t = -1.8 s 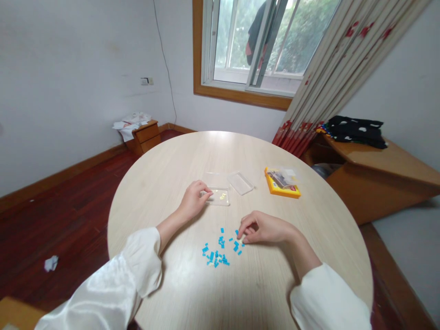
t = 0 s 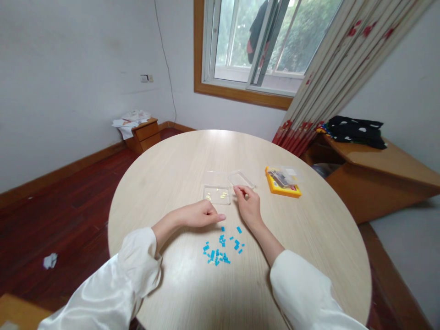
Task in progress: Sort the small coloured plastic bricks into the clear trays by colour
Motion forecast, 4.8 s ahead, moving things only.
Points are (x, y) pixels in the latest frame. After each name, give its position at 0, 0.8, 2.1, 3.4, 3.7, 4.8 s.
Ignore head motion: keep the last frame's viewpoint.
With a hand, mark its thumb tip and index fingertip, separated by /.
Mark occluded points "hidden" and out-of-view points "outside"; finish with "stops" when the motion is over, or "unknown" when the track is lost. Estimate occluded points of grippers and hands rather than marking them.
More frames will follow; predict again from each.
left hand: (226, 219)/(205, 219) (219, 257)/(222, 261) (208, 190)/(208, 193) (215, 238)/(203, 229) (217, 267)/(216, 262) (218, 200)/(216, 203)
right hand: (235, 188)/(232, 190) (235, 189)/(231, 187) (218, 233)/(219, 235) (230, 195)/(228, 195) (232, 191)/(228, 184) (237, 188)/(231, 183)

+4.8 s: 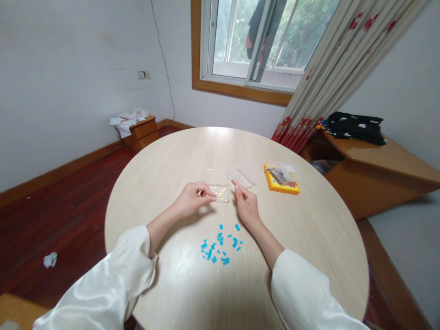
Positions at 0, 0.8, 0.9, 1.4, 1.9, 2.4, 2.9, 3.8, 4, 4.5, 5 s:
clear lidded plastic tray: (217, 192) (217, 192) (215, 192) (217, 192) (216, 193) (235, 187) (301, 217) stops
clear lidded plastic tray: (241, 178) (241, 178) (241, 178) (241, 178) (241, 178) (241, 178) (241, 178) (230, 183) (222, 191) (217, 189) (216, 184)
pile of small blue bricks: (220, 247) (220, 247) (220, 247) (220, 247) (220, 247) (220, 247) (220, 247) (220, 247) (220, 247) (215, 251) (212, 229)
left hand: (216, 198)/(213, 201) (209, 185)/(199, 172) (214, 198)/(202, 165) (212, 202)/(210, 188) (212, 205)/(211, 193) (212, 198)/(212, 181) (205, 188)/(207, 180) (207, 189)/(209, 182) (211, 196)/(212, 186) (206, 187)/(207, 184) (208, 184)/(207, 176)
right hand: (235, 186)/(229, 181) (235, 189)/(233, 180) (234, 191)/(238, 177) (227, 206)/(228, 177) (222, 205)/(216, 191) (234, 199)/(239, 187) (300, 217)/(314, 217) (236, 195)/(233, 193) (236, 200)/(231, 195) (205, 274)/(199, 233) (206, 227)/(199, 213)

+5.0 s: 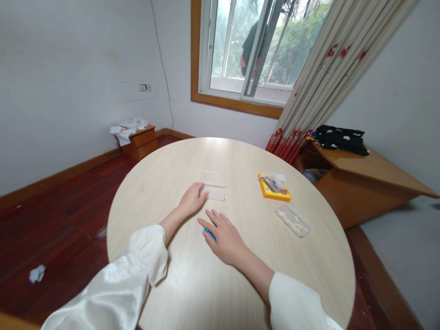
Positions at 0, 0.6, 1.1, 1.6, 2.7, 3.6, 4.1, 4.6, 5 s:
clear lidded plastic tray: (214, 192) (217, 177) (220, 179) stops
pile of small blue bricks: (210, 235) (215, 194) (224, 201) stops
small blue brick: hidden hidden (214, 193) (214, 193) (215, 193) (205, 179) (207, 176) (210, 175) (218, 184)
small blue brick: hidden hidden hidden hidden (224, 193) (245, 184) (241, 180) (231, 178) (222, 187)
left hand: (206, 192)/(205, 185) (207, 178)/(208, 173) (209, 177)/(211, 174) (212, 189)/(213, 186) (212, 193)/(215, 195) (206, 174)/(199, 182) (208, 173)/(207, 180) (211, 178)/(210, 173) (214, 181)/(218, 181)
right hand: (205, 233)/(198, 220) (214, 193)/(213, 183) (234, 180)/(230, 184) (233, 185)/(230, 189) (225, 194)/(226, 196) (246, 177)/(246, 189) (241, 180)/(240, 183) (234, 183)/(230, 177) (234, 186)/(229, 187)

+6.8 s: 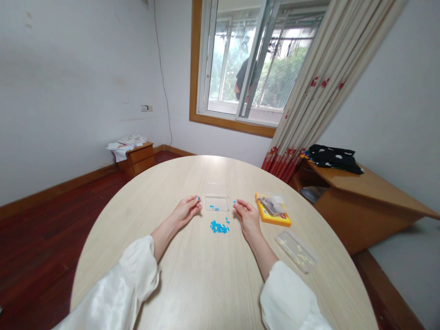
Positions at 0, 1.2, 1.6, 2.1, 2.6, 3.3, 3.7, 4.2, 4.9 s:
left hand: (201, 199)/(198, 198) (206, 201)/(209, 201) (207, 200)/(210, 194) (204, 198)/(208, 200) (207, 208)/(214, 209) (206, 206)/(212, 208) (203, 204)/(209, 207) stops
right hand: (234, 204)/(237, 201) (234, 211)/(228, 205) (233, 212)/(229, 208) (233, 211)/(228, 203) (234, 211)/(230, 210) (232, 209)/(226, 204) (234, 217)/(226, 219) (229, 223)/(223, 218) (229, 220)/(226, 221)

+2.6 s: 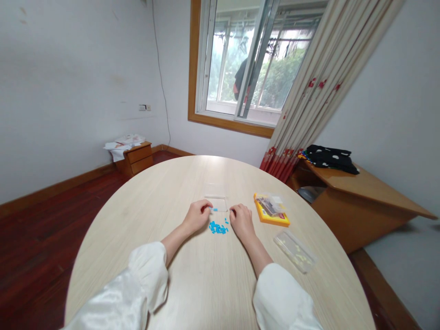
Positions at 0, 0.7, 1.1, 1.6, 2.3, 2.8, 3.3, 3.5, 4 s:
right hand: (233, 212)/(229, 211) (231, 210)/(225, 205) (233, 218)/(225, 220) (228, 224)/(222, 219) (228, 221)/(224, 222) stops

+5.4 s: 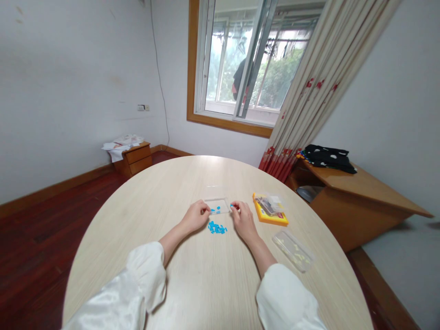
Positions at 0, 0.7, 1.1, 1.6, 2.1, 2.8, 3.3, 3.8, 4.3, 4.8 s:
left hand: (207, 212)/(211, 214) (207, 211)/(211, 212) (208, 215)/(213, 216) (210, 228)/(216, 227) (215, 224)/(216, 225) (209, 211)/(213, 209) (208, 210)/(210, 207) (207, 208)/(210, 205) (208, 207)/(205, 213) (210, 209)/(205, 216)
right hand: (233, 208)/(230, 206) (231, 208)/(229, 209) (229, 216)/(226, 218) (229, 229)/(228, 228) (224, 235)/(222, 230) (223, 230)/(223, 231) (230, 211)/(231, 212) (229, 208)/(229, 211) (229, 208)/(228, 211) (228, 216)/(228, 218)

